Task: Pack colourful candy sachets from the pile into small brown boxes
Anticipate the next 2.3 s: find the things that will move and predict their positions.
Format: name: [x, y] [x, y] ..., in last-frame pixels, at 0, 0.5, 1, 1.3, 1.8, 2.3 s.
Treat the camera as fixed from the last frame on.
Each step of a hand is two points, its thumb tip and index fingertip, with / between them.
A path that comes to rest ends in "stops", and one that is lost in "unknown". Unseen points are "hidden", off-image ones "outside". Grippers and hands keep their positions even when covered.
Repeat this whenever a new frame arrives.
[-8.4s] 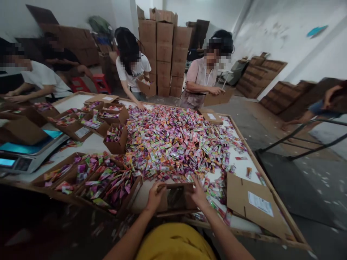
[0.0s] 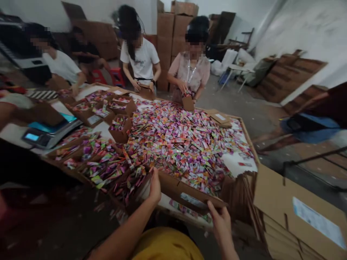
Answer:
small brown cardboard box: [186, 196] [183, 198] [181, 208] [181, 193] [172, 192] [173, 195]
right hand: [213, 202]/[214, 199] [207, 196]/[205, 191] [199, 210]/[200, 197] [202, 194]/[203, 181] [177, 210]/[179, 191] [179, 195]/[178, 194]

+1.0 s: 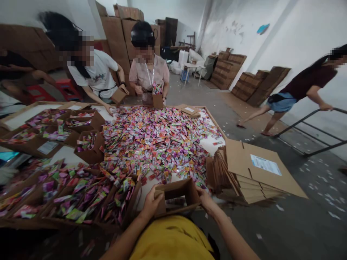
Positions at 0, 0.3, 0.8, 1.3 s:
small brown cardboard box: [176, 198] [173, 184] [165, 188] [167, 190]
left hand: [163, 193]/[163, 186] [160, 181]/[161, 173] [151, 187]/[156, 184] [163, 187]/[161, 185]
right hand: [191, 192]/[190, 181] [190, 177]/[189, 166] [174, 201]/[171, 184] [173, 188]/[171, 187]

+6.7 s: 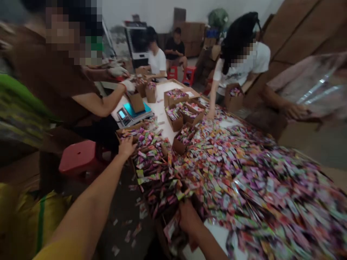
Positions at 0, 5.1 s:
left hand: [136, 144]/[133, 137] outside
right hand: [178, 215]/[175, 204] outside

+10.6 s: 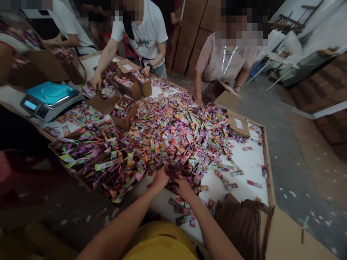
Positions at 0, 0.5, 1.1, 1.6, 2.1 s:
small brown cardboard box: [176, 179] [171, 191] [131, 207] [135, 200] [135, 200]
handful of colourful candy sachets: hidden hidden hidden [188, 200] [179, 182]
right hand: [175, 184]/[170, 176] [182, 195]/[174, 191] [135, 202]/[128, 206] [177, 205]/[192, 198] [173, 182]/[175, 179]

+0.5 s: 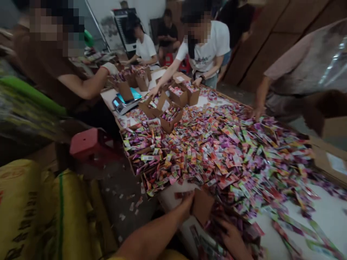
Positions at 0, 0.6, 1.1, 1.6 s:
small brown cardboard box: [207, 217] [164, 208] [169, 204] [169, 204]
handful of colourful candy sachets: hidden hidden [222, 241] [217, 210]
right hand: [216, 229]/[206, 217] [165, 205]/[158, 205] [205, 237]/[227, 240] [210, 206]/[212, 203]

